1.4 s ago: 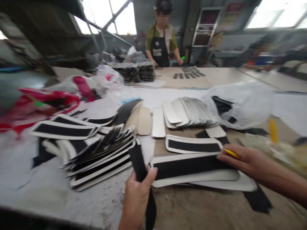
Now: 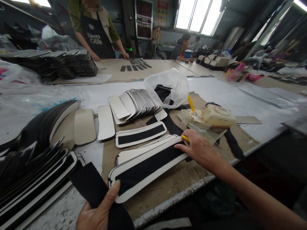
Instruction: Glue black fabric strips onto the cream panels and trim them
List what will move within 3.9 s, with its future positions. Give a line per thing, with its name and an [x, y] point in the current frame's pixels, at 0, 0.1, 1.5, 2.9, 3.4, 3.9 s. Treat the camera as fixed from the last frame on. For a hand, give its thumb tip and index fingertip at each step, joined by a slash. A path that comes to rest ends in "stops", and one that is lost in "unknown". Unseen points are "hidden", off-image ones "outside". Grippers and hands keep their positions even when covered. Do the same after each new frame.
yellow-handled glue brush: [186, 138] [194, 135] [192, 148] [188, 159] [182, 151] [181, 147]
cream panel with black strip: [148, 167] [149, 166] [151, 152] [146, 165] [138, 166] [134, 160]
black fabric strip: [102, 198] [101, 197] [85, 187] [94, 217] [87, 194] [71, 179]
left hand: [117, 181]/[110, 181] [117, 179]/[109, 181] [100, 171]/[102, 168] [99, 181]/[106, 181] [103, 175]/[102, 177] [91, 162]/[92, 170]
right hand: [178, 144]/[183, 140] [182, 139]/[187, 135] [178, 138]/[181, 140] [173, 149]/[178, 156] [169, 145]/[174, 153] [167, 135]/[177, 148]

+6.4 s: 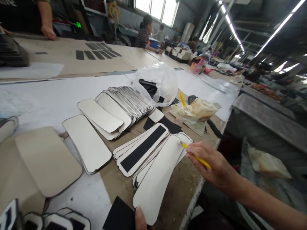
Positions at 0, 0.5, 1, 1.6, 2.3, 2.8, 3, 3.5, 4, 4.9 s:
yellow-handled glue brush: [196, 155] [184, 191] [197, 154] [205, 193] [228, 151] [267, 165] [255, 169] [212, 202] [193, 200] [170, 197]
cream rounded panel: hidden hidden [160, 176] [164, 169] [163, 167] [180, 186] [180, 186] [184, 189] [184, 189] [183, 185]
black fabric strip: hidden hidden [121, 226] [130, 226] [133, 224] outside outside outside [196, 222] [191, 211]
right hand: [190, 157]/[184, 154] [181, 195]/[174, 192] [196, 156]/[192, 155] [204, 189]/[202, 191] [220, 152]/[219, 149] [258, 162]/[246, 161] [245, 163]/[234, 164] [203, 221]/[204, 222] unknown

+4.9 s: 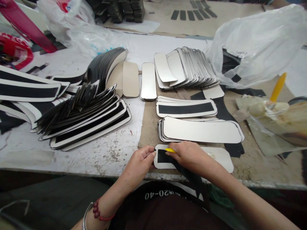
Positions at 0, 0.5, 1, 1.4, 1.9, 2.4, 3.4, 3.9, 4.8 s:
yellow-handled glue brush: [177, 151] [181, 152] [227, 169] [237, 164] [235, 161] [239, 161] [246, 173] [247, 182] [262, 185]
cream rounded panel: [193, 158] [195, 158] [188, 159] [183, 158] [183, 157] [182, 157] [187, 163] [188, 166] [197, 169]
black fabric strip: [187, 171] [188, 174] [187, 162] [187, 158] [187, 157] [187, 157] [192, 165] [192, 167] [201, 171]
left hand: [159, 152]/[162, 153] [161, 153]/[163, 155] [163, 154]/[160, 154] [165, 155]/[159, 151] [167, 155]/[159, 151] [165, 154]/[159, 151] [165, 156]/[162, 149] [162, 158]/[161, 155] [165, 161]/[166, 156]
right hand: [168, 152]/[172, 154] [167, 151]/[171, 153] [210, 165]/[214, 170] [217, 155]/[221, 157] [213, 154]/[218, 157] [213, 154]/[221, 157] [227, 163]/[239, 173] [234, 171]/[239, 180] [240, 166]/[242, 177]

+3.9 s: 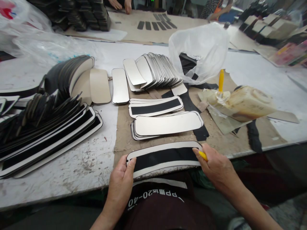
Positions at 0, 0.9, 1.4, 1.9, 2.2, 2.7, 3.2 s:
yellow-handled glue brush: [205, 158] [216, 157] [213, 155] [214, 159] [217, 162] [215, 161] [212, 158]
cream rounded panel: [164, 158] [171, 159] [169, 159] [168, 160] [169, 160] [173, 161] [169, 157]
black fabric strip: [164, 158] [171, 159] [169, 159] [168, 160] [169, 160] [173, 161] [169, 157]
left hand: [136, 157]/[136, 155] [138, 159]/[140, 153] [137, 159]/[141, 153] [140, 161]/[141, 153] [141, 160]/[141, 151] [137, 160]/[143, 154] [135, 155]/[140, 149]
right hand: [195, 152]/[202, 158] [200, 147]/[204, 156] [199, 147]/[203, 156] [202, 144]/[203, 156] [208, 142]/[209, 159] [198, 149]/[202, 155] [201, 142]/[202, 150]

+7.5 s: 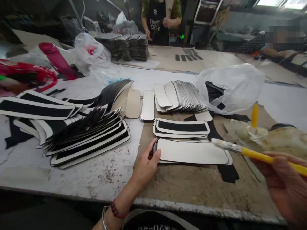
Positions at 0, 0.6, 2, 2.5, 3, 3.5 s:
yellow-handled glue brush: hidden [188, 152] [249, 155] [207, 168] [223, 165] [275, 163]
left hand: [159, 149]/[156, 138] [158, 159]/[157, 140] stops

